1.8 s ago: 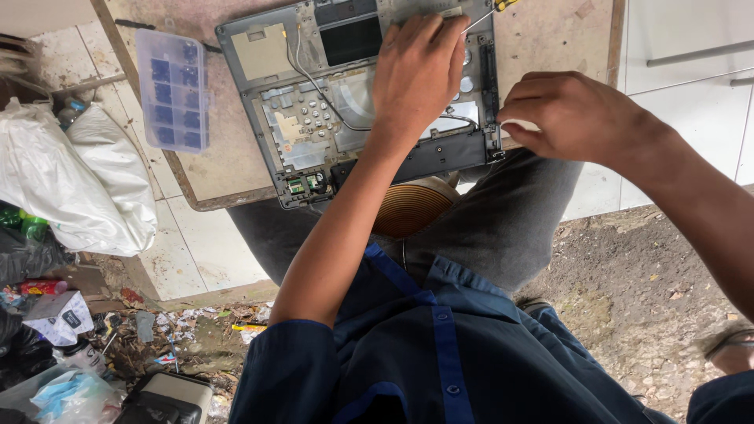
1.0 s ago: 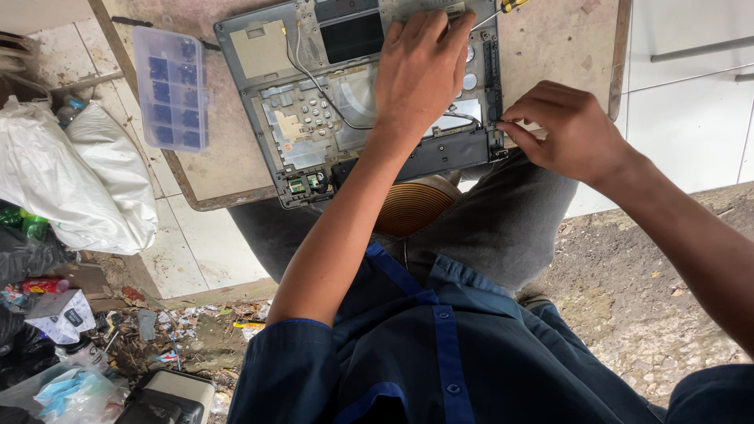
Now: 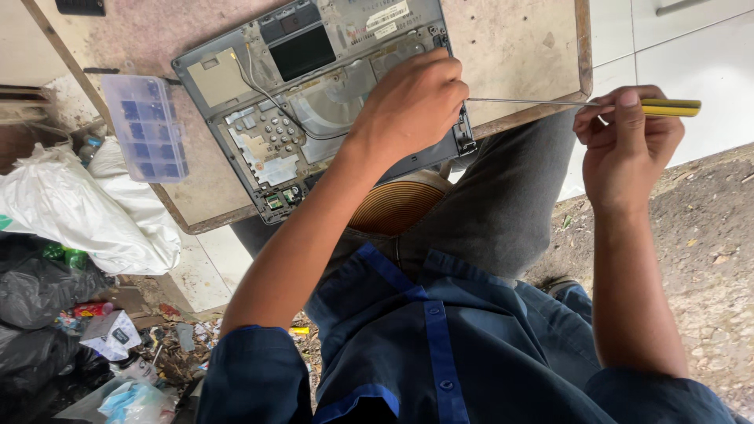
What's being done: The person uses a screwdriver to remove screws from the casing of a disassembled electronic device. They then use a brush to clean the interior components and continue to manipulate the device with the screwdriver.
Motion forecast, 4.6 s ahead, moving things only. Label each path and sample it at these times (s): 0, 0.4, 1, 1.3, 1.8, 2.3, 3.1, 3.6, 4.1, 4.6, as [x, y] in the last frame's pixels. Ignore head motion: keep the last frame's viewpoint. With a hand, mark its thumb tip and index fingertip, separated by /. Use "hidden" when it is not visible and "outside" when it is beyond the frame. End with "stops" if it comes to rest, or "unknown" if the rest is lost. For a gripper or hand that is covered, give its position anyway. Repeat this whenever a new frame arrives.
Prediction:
gray laptop casing: [324, 100] [329, 92] [334, 87] [336, 85] [341, 85] [342, 86] [341, 91] [357, 90] [353, 90] [351, 91]
yellow-handled screwdriver: [613, 106] [606, 115] [603, 118] [606, 117] [603, 121] [591, 113] [581, 119] [604, 134] [475, 173] [484, 162]
left hand: [447, 94]/[443, 107] [438, 79]/[438, 108] [438, 85]/[436, 97] [443, 88]/[446, 89] [459, 113]/[454, 77] [467, 110]/[457, 85] [453, 165]/[473, 101] [459, 156]/[476, 104] [463, 151]/[491, 97] [460, 150]/[491, 98]
right hand: [628, 93]/[607, 108] [618, 103]/[596, 115] [616, 106]/[596, 119] [620, 107]/[599, 118] [616, 111]/[599, 122] [607, 102]/[587, 118] [599, 107]/[581, 121] [624, 119]/[598, 139] [465, 153]/[456, 158] [475, 142]/[463, 134]

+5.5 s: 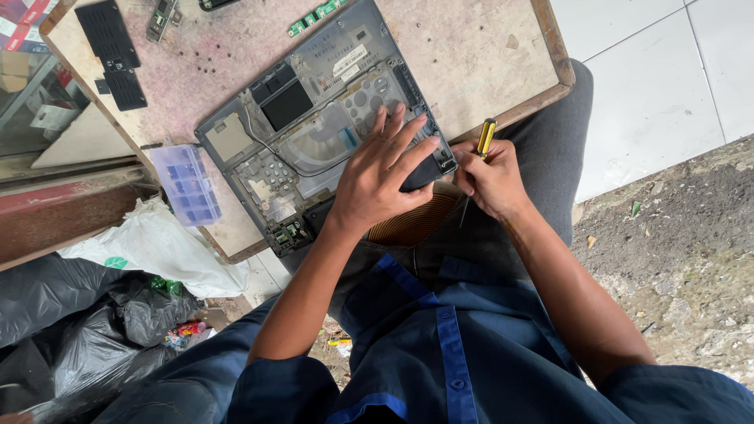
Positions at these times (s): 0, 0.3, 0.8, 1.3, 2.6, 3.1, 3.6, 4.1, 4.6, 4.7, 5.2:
gray laptop casing: [325, 127] [324, 130] [322, 133] [327, 131] [317, 132] [311, 139] [312, 147] [312, 146] [279, 154] stops
yellow-handled screwdriver: [477, 165] [475, 167] [479, 171] [482, 166] [476, 184] [452, 200] [464, 190] [480, 188] [480, 160] [480, 151] [479, 151]
left hand: [431, 168]/[441, 138] [430, 170]/[435, 136] [424, 172]/[434, 127] [430, 170]/[438, 129] [420, 208]/[418, 192] [412, 218]/[412, 208] [415, 202]/[427, 196] [423, 189]/[439, 161] [389, 146]/[411, 102] [382, 136]/[408, 97] [375, 124]/[418, 86]
right hand: [454, 156]/[446, 150] [453, 153]/[442, 146] [450, 150]/[434, 150] [453, 139]/[439, 150] [430, 196]/[424, 161] [431, 204]/[394, 171] [440, 187]/[411, 178] [446, 176]/[427, 158] [400, 143]/[421, 125] [398, 132]/[418, 119] [401, 129]/[418, 115]

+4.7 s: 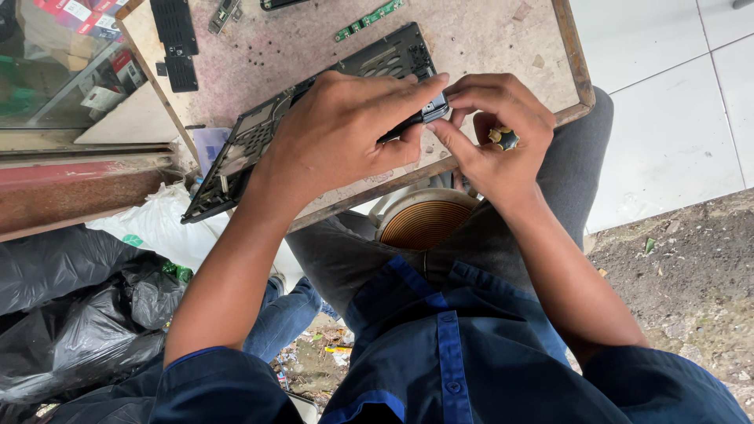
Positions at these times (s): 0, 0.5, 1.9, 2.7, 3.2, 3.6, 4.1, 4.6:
gray laptop casing: [318, 124] [318, 121] [338, 133] [336, 136] [338, 141] [337, 146] [332, 156] [325, 153]
yellow-handled screwdriver: [501, 139] [500, 141] [470, 177] [474, 191] [470, 197] [457, 172] [449, 144] [449, 138]
left hand: [413, 119]/[442, 82] [409, 107]/[453, 69] [448, 171]/[470, 141] [446, 185]/[441, 154] [415, 34]/[392, 26] [392, 15]/[384, 29] [406, 38]/[378, 56] [393, 45]/[375, 58]
right hand: [428, 116]/[447, 106] [431, 115]/[448, 103] [461, 144]/[451, 161] [468, 161]/[458, 175] [465, 161]/[469, 180] [441, 144]/[447, 176] [423, 121]/[442, 152] [421, 116]/[440, 143]

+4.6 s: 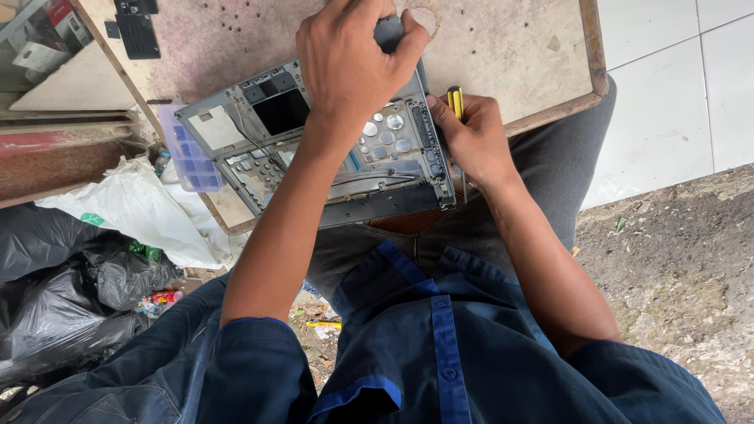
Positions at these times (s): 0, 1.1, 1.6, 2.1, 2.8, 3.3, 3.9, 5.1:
yellow-handled screwdriver: [457, 124] [463, 132] [462, 131] [462, 128] [464, 127] [472, 123] [479, 125] [472, 122]
left hand: [405, 15]/[384, 30] [413, 9]/[388, 28] [425, 15]/[399, 20] [418, 46]/[390, 12] [420, 48]/[395, 19] [400, 135]/[402, 114] [369, 252]/[376, 244] [430, 156]/[418, 96]
right hand: [427, 97]/[447, 130] [434, 110]/[428, 111] [435, 105]/[433, 109] [431, 104]/[434, 110] [433, 102]/[437, 104] [437, 103]/[437, 102] [449, 91]/[451, 96] [442, 103]/[433, 106]

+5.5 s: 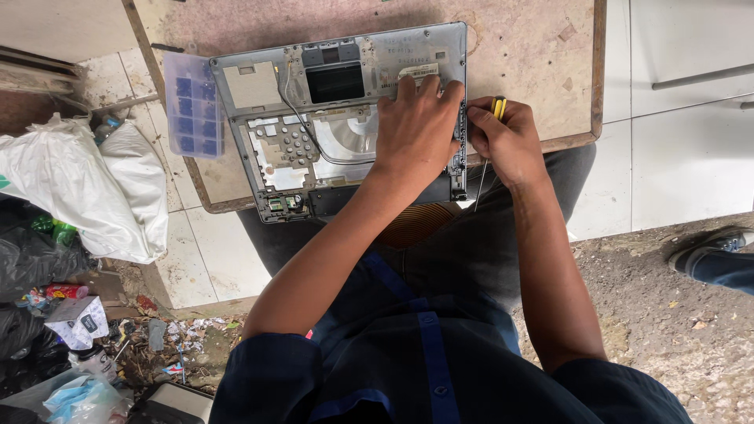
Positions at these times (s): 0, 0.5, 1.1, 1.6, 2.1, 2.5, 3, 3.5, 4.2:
yellow-handled screwdriver: [494, 132] [494, 132] [493, 133] [496, 135] [497, 135] [501, 132] [511, 125] [505, 164] [481, 165]
small black oblong laptop component: [461, 121] [464, 122] [462, 124] [463, 122] [460, 115] [464, 120] [416, 111] [427, 148] [410, 147]
left hand: [454, 147]/[449, 95] [448, 134]/[450, 89] [455, 143]/[453, 101] [459, 138]/[452, 85] [444, 121]/[451, 109] [452, 118]/[458, 120] [416, 112]/[416, 91] [417, 145]/[427, 115] [414, 153]/[412, 100]
right hand: [468, 110]/[465, 119] [469, 109]/[465, 120] [465, 112]/[460, 119] [465, 111]/[461, 121] [466, 113]/[463, 120] [470, 109]/[466, 122] [487, 100]/[471, 102] [467, 144]/[458, 139] [462, 141]/[446, 146]

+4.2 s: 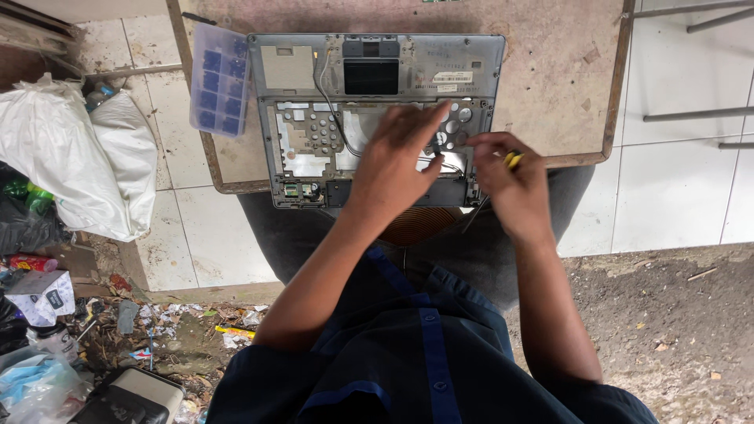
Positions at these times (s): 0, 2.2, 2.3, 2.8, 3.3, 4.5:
yellow-handled screwdriver: [504, 172] [480, 225] [487, 220] [481, 217] stops
wooden-handled brush: hidden hidden hidden [570, 176] [549, 165] [551, 117]
small black oblong laptop component: [436, 147] [413, 123] stops
left hand: [438, 154]/[447, 101] [481, 227]/[469, 217] [474, 208]/[475, 209] [454, 199]/[474, 194] [460, 198]/[475, 193] [465, 200]/[476, 194]
right hand: [489, 147]/[472, 150] outside/[698, 39] [654, 9]/[691, 80] [593, 159]/[584, 165] [568, 140]/[558, 155] [564, 93]/[550, 97]

